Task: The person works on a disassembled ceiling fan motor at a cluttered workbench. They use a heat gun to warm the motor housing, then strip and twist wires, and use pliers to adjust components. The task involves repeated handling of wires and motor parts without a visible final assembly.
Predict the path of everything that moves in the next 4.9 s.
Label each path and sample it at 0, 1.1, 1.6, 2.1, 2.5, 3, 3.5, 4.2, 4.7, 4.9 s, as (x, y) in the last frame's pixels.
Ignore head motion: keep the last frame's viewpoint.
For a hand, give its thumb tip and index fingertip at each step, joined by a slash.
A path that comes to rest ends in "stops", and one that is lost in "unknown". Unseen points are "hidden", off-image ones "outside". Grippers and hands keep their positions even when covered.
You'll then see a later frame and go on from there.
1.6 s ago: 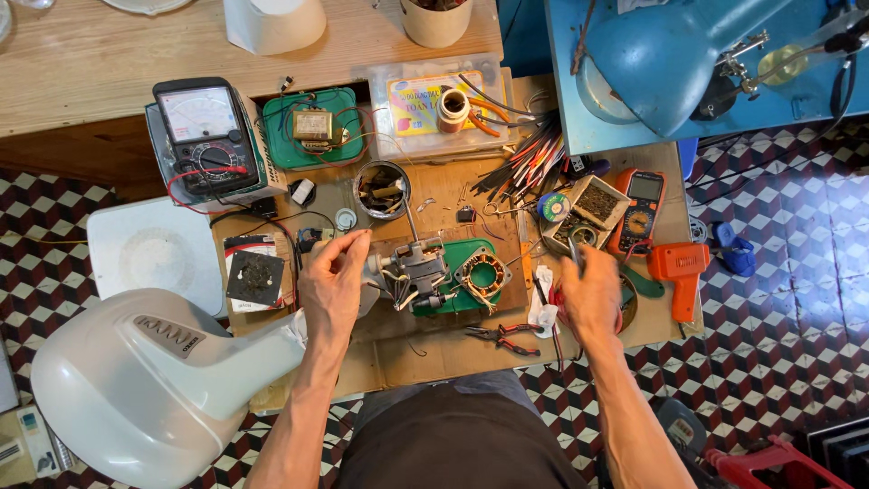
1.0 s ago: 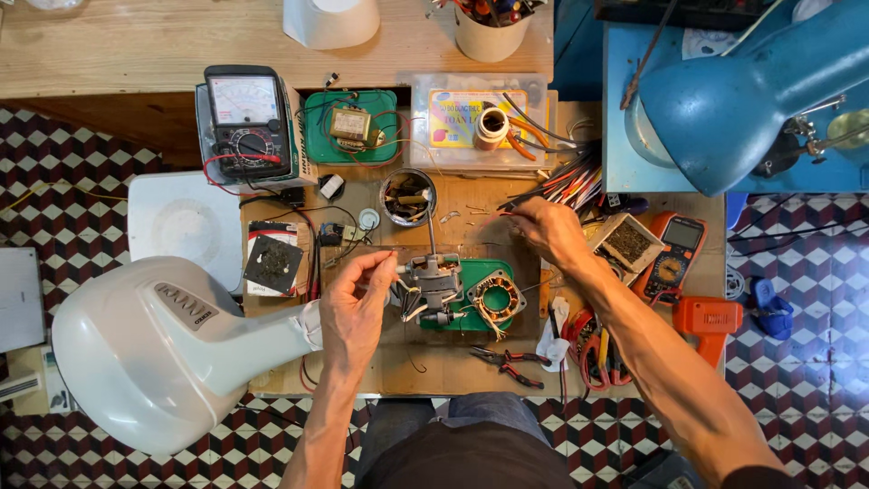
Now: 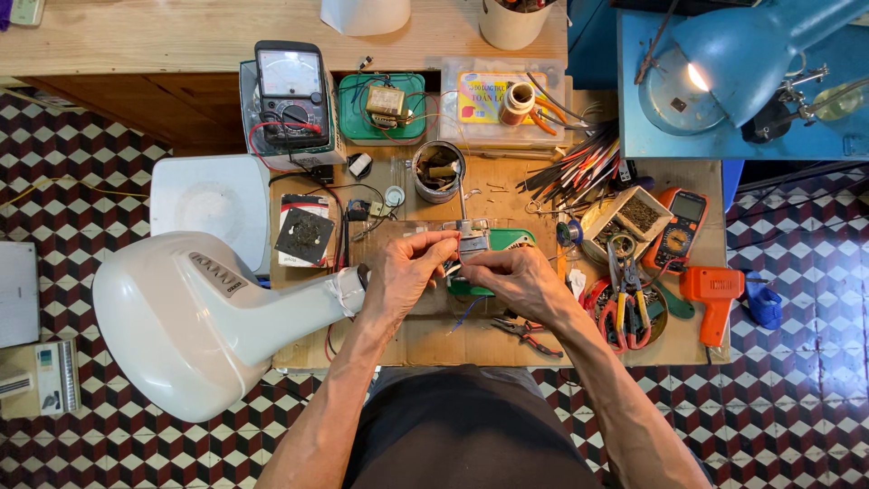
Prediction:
thin motor lead wires: (454, 266) (453, 254) (477, 254) (478, 265) (480, 255) (473, 258) (463, 258) (441, 249) (422, 272) (412, 271)
left hand: (450, 243)/(460, 237) (451, 251)/(457, 246) (467, 257)/(467, 251) (472, 262)/(476, 262) (472, 253)/(473, 247) (469, 255)/(471, 254) (460, 235)/(464, 233) (420, 222)/(430, 218) (389, 249)/(401, 245) (364, 268)/(376, 265)
right hand: (471, 272)/(466, 266) (470, 254)/(472, 230) (485, 251)/(483, 266) (487, 276)/(489, 259) (486, 247)/(487, 266) (496, 267)/(484, 251) (508, 252)/(497, 258) (488, 334)/(487, 327) (436, 310)/(430, 291) (438, 317)/(446, 302)

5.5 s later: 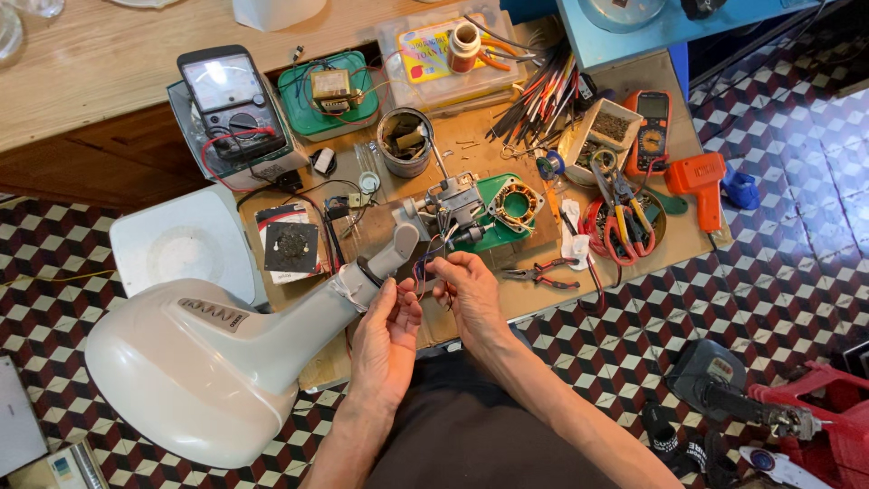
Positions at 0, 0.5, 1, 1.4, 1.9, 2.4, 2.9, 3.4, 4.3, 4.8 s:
thin motor lead wires: (424, 269) (425, 265) (432, 250) (450, 252) (462, 253) (465, 255) (493, 269) stops
left hand: (386, 286)/(397, 282) (393, 282)/(401, 275) (408, 249)/(410, 245) (448, 260)/(423, 224) (451, 269)/(454, 243) (462, 266)/(464, 260) (486, 276)/(489, 273) (490, 274)/(490, 274) stops
right hand: (441, 261)/(446, 256) (438, 248)/(440, 255) (454, 263)/(456, 271) (470, 252)/(460, 248) (468, 261)/(465, 261) (517, 260)/(508, 264) (513, 275)/(502, 260) (512, 278)/(498, 275) stops

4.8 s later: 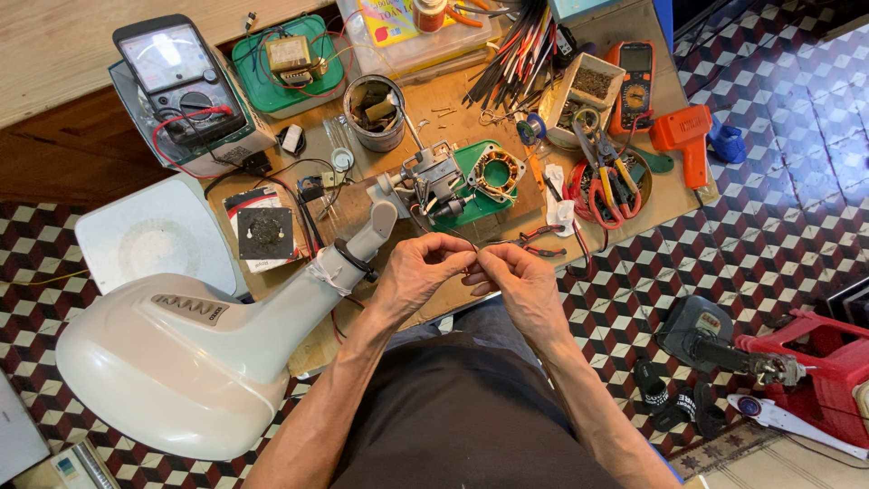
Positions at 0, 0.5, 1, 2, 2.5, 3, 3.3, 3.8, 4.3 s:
copper-wound stator ring: (497, 173) (497, 173) (497, 173) (497, 173) (500, 165) (521, 178) (617, 229) (689, 193) (642, 198)
thin motor lead wires: (472, 246) (466, 245) (468, 244) (465, 248) (416, 239) (405, 244) (413, 253) (388, 258) (388, 258)
left hand: (467, 256)/(468, 251) (465, 253)/(466, 251) (462, 248)/(464, 247) (462, 255)/(461, 254) (442, 263)/(438, 255) (431, 253)/(424, 247) (436, 256)/(430, 249) (405, 307)/(381, 300) (398, 308)/(384, 304)
right hand: (487, 255)/(474, 259) (481, 247)/(476, 264) (477, 256)/(481, 241) (476, 254)/(470, 261) (506, 212)/(525, 146) (514, 213)/(545, 156) (597, 246)/(630, 238) (656, 212)/(704, 199) (630, 246)/(675, 219)

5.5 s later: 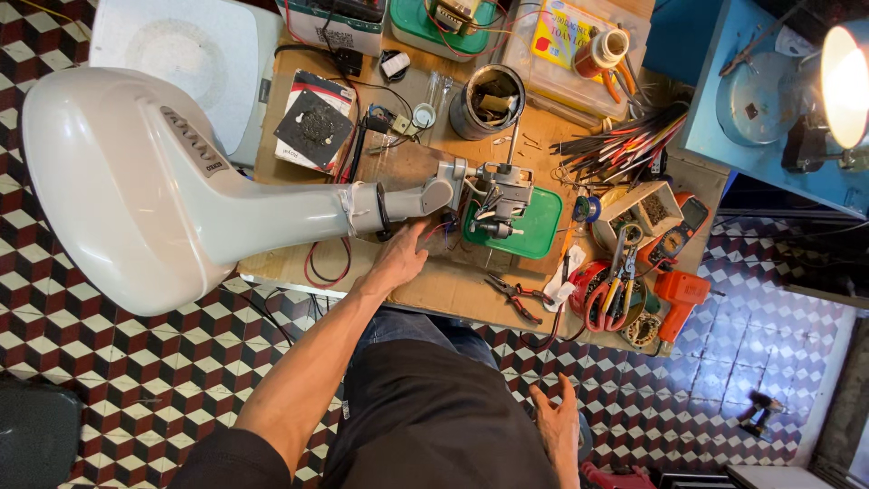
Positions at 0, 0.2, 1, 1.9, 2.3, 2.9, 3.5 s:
thin motor lead wires: (441, 232) (441, 232) (470, 226) (458, 215) (439, 246) stops
left hand: (426, 250)/(424, 221) (421, 254)/(420, 245) (497, 203)/(476, 201) (488, 210)/(465, 202) (471, 213)/(456, 201) (499, 244)/(498, 251) (502, 241)/(506, 250)
right hand: (538, 387)/(567, 374) (535, 376)/(562, 363) (562, 311)/(575, 294) (523, 256)/(518, 236) (510, 244)/(502, 245) (522, 246)/(516, 245) (524, 247)/(517, 246)

